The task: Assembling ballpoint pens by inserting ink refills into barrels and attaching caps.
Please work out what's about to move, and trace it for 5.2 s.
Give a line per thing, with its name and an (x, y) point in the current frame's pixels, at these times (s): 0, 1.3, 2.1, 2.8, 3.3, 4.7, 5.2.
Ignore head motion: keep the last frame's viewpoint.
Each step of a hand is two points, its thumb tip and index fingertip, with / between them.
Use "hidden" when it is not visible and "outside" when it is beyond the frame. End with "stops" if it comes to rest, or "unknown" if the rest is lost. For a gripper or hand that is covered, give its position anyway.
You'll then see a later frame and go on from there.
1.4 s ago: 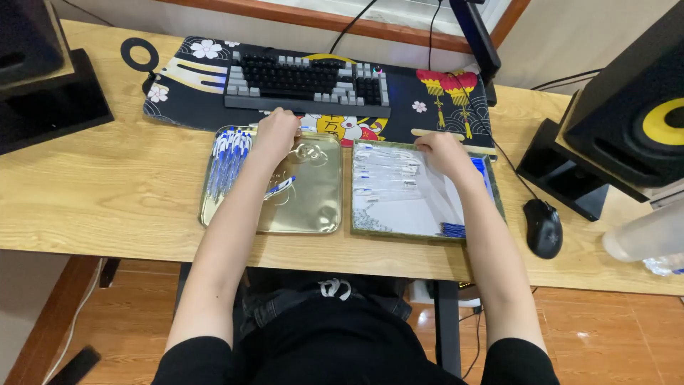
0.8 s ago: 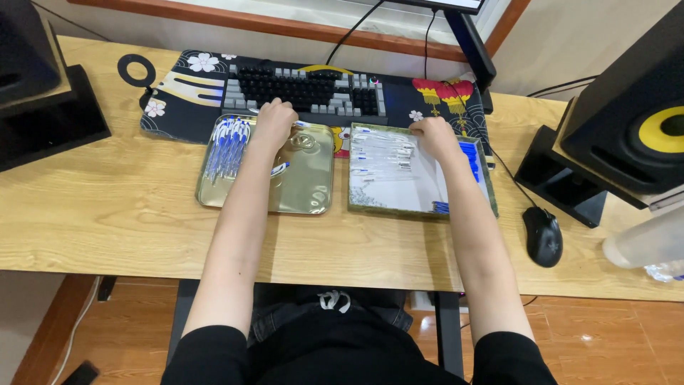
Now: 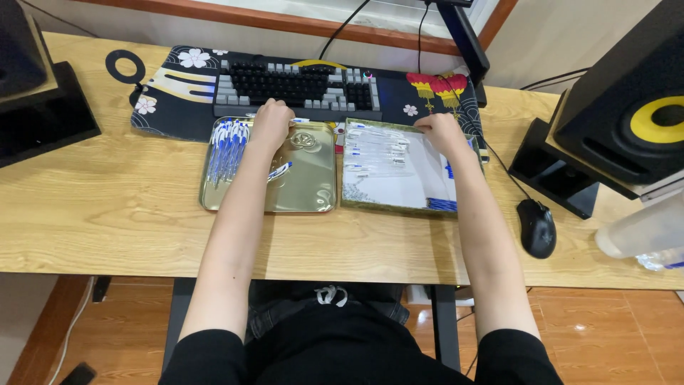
clear pen with white and blue clip: (278, 119) (329, 135) (327, 138) (333, 151) stops
blue pen cap: hidden (453, 171) (459, 180) (411, 125) (390, 131) (377, 139) (371, 142)
left hand: (293, 124)/(290, 123) (340, 138)/(342, 136) (341, 139)/(340, 130) (346, 155)/(347, 147) stops
right hand: (421, 129)/(415, 125) (448, 168)/(450, 163) (457, 177)/(457, 174) (415, 125)/(419, 118) (401, 131)/(399, 122) (389, 135)/(392, 126) (381, 138)/(384, 135)

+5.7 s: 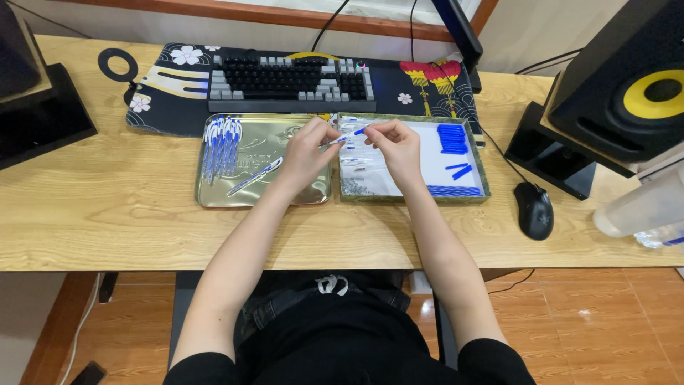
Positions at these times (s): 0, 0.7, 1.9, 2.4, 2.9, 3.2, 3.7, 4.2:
clear pen with white and blue clip: (329, 143) (331, 142) (325, 138) (336, 141) (335, 142) (329, 139) (334, 125) (263, 107)
blue pen cap: (361, 132) (352, 140) (335, 137) (324, 144) (334, 138) (341, 134) hidden hidden
left hand: (340, 144)/(340, 138) (338, 142)/(339, 137) (342, 141)/(340, 136) (342, 147)/(340, 138) (343, 147)/(344, 137) (342, 139)/(342, 131) (335, 130)/(333, 124) (268, 110)/(261, 110)
right hand: (366, 130)/(371, 129) (357, 141)/(359, 136) (372, 125)/(359, 126) (362, 134)/(345, 134) (362, 134)/(349, 134) (379, 119)/(360, 115) (384, 119)/(369, 112) (388, 116)/(370, 112)

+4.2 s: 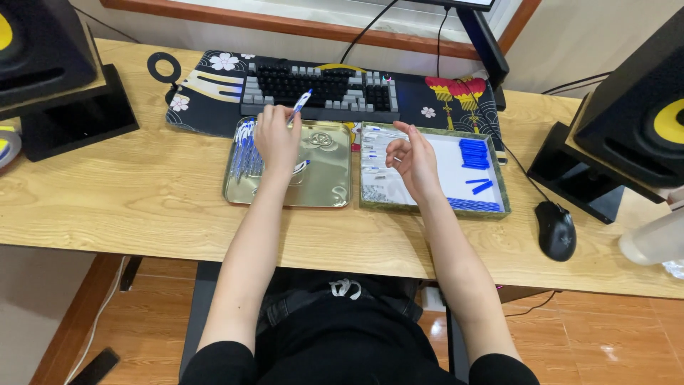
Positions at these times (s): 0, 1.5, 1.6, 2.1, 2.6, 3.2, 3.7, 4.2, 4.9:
clear pen with white and blue clip: (293, 113) (260, 145) hidden hidden hidden hidden hidden hidden hidden
clear pen with white and blue clip: (291, 172) (291, 172) (291, 172) (290, 168) (270, 145) stops
clear pen barrel with white clip: hidden hidden hidden hidden hidden (390, 179) (390, 179) (390, 178) (391, 146)
left hand: (297, 117)/(291, 116) (294, 158)/(284, 153) (294, 164)/(284, 157) (294, 171)/(296, 165) (272, 141)/(266, 129) (302, 125)/(297, 126) (359, 142)/(359, 144) (367, 169)/(367, 169) (374, 162)/(375, 150)
right hand: (412, 127)/(394, 124) (409, 133)/(393, 128) (409, 132)/(394, 127) (409, 133)/(393, 130) (400, 136)/(385, 139) (424, 127)/(406, 129) (397, 170)/(395, 168) (397, 181)/(398, 178) (393, 147)/(395, 144)

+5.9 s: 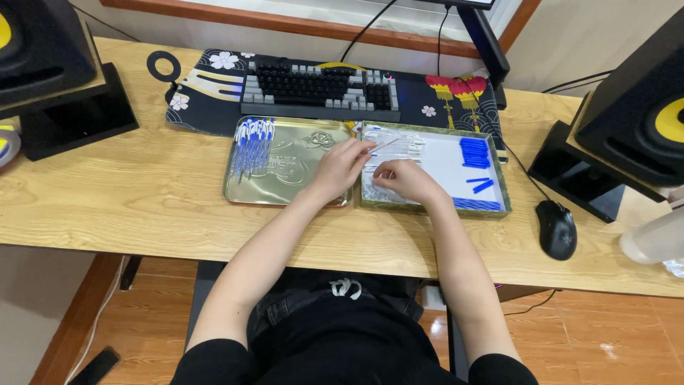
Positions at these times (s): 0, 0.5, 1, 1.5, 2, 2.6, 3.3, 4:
right hand: (375, 181)/(374, 177) (378, 186)/(378, 184) (383, 185)/(385, 184) (381, 165)/(384, 164) (405, 139)/(401, 131) (402, 136)/(403, 126) stops

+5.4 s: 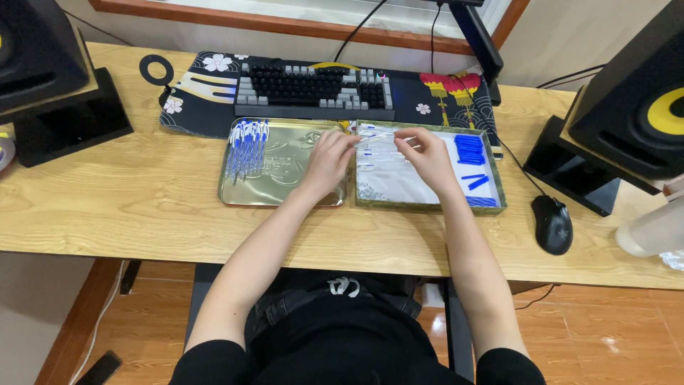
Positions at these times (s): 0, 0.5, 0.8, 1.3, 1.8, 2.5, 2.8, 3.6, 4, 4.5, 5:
thin blue ink refill: hidden (469, 197) (469, 198) (464, 190) (444, 167) (429, 108) (426, 110) (427, 121) (417, 131) (403, 132) (397, 135)
right hand: (396, 141)/(396, 133) (437, 192)/(436, 193) (451, 200)/(448, 198) (447, 189)/(445, 187) (432, 140)/(426, 133) (414, 130)/(418, 127) (407, 133)/(405, 125) (400, 135)/(398, 130) (395, 138)/(393, 135) (393, 140)/(392, 135) (408, 131)/(406, 122)

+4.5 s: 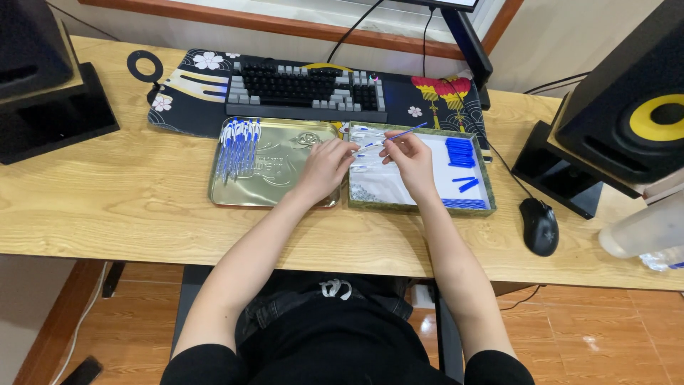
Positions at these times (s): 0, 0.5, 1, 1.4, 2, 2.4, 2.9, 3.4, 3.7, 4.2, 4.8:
thin blue ink refill: (397, 135) (391, 138) (363, 144) (358, 148) stops
right hand: (387, 142)/(385, 137) (401, 134)/(400, 124) (416, 126)/(410, 117) (422, 124)/(407, 138) (448, 170)/(452, 171) (454, 178)/(456, 176) (464, 185)/(460, 180) (461, 195)/(462, 190) (458, 192)/(460, 186) (469, 201)/(467, 193) (466, 195)/(465, 195)

